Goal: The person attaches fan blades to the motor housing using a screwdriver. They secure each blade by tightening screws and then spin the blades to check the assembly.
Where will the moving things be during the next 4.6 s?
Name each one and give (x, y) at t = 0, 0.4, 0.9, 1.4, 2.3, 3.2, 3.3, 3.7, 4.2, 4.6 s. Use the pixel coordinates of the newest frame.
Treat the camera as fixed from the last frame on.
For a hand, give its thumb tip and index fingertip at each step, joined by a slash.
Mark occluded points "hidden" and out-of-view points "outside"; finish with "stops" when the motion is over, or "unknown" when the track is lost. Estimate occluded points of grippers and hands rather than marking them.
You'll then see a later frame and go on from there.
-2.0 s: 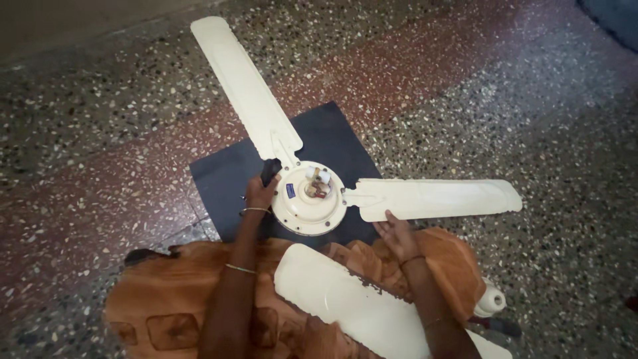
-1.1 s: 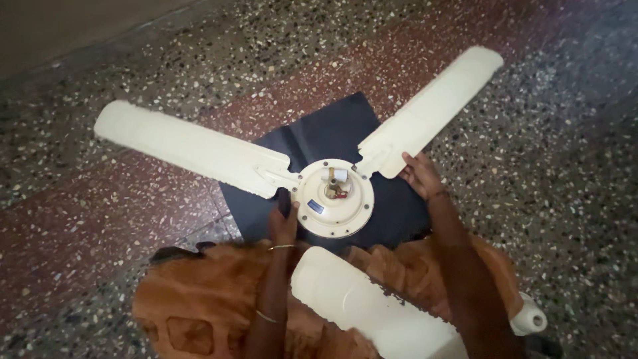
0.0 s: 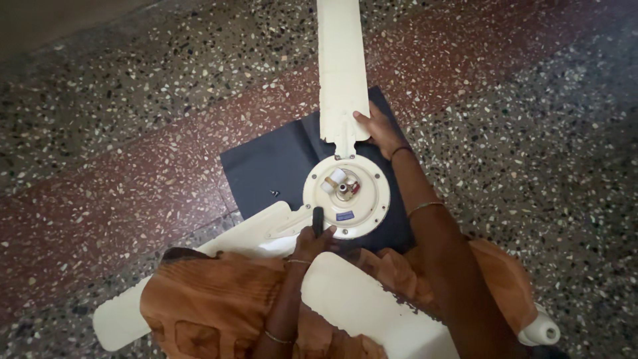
cream fan blade with chipped edge: (402, 331) (402, 331) (402, 331) (416, 333) (562, 260) (550, 235) (546, 231) (532, 223) (520, 217) (491, 219)
black-handled screwdriver: (318, 224) (326, 226) (313, 221) (319, 234) (342, 240) (371, 234) (373, 235) (369, 227) (372, 231) (369, 235)
left hand: (334, 228)/(334, 234) (342, 229)/(335, 238) (323, 227)/(317, 222) (333, 237)/(331, 233) (369, 238)/(378, 234) (390, 239)/(390, 237) (392, 241)/(389, 236) (387, 227)/(386, 219) (389, 230)/(392, 225) (390, 236)/(391, 224)
right hand: (355, 113)/(355, 103) (366, 121)/(374, 110) (425, 347)/(430, 311) outside/(398, 301) (600, 325)/(614, 259) (605, 252)/(591, 212) (596, 244)/(590, 210) (571, 241)/(564, 213) (562, 234)/(551, 213) (529, 225)/(521, 211)

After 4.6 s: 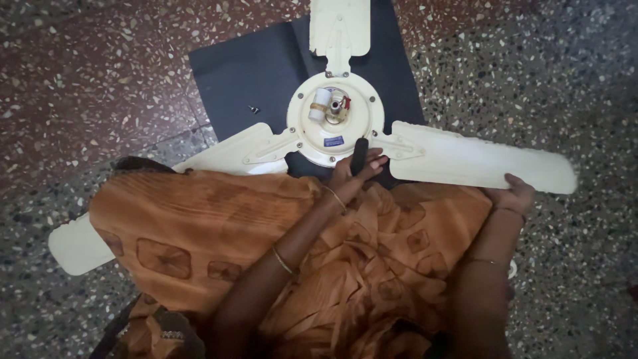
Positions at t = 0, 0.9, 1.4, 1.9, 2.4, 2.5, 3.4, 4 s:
cream fan blade with chipped edge: (477, 161) (475, 158) (456, 149) (456, 149) (456, 149) (456, 149) (456, 149) (461, 165)
black-handled screwdriver: (358, 160) (339, 162) (161, 129) (130, 130) (169, 115) (195, 100) (257, 77) (239, 76)
left hand: (377, 164)/(380, 152) (360, 160)/(365, 158) (171, 106)/(188, 99) (135, 110)/(148, 103) (183, 103)/(182, 94) (215, 98)/(206, 84) (285, 80)/(275, 63) (361, 162)/(365, 125)
right hand: (511, 171)/(506, 156) (486, 170)/(505, 157) (244, 142)/(235, 127) (208, 115)/(212, 116) (254, 119)/(252, 110) (320, 145)/(317, 140) (386, 172)/(385, 170) (382, 162)/(398, 134)

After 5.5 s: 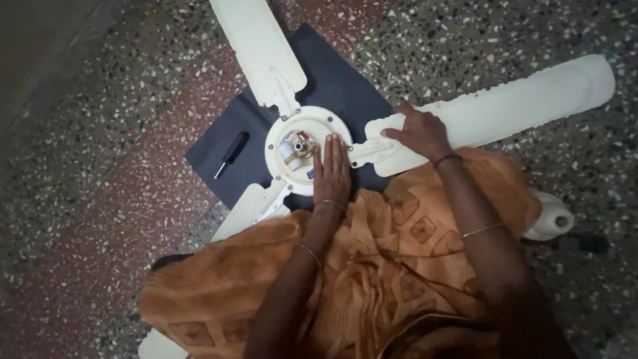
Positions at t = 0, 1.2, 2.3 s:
left hand: (344, 165)/(340, 141) (298, 167)/(292, 150) (286, 140)/(278, 140)
right hand: (383, 135)/(396, 113) (379, 130)/(394, 107) (383, 164)/(389, 124)

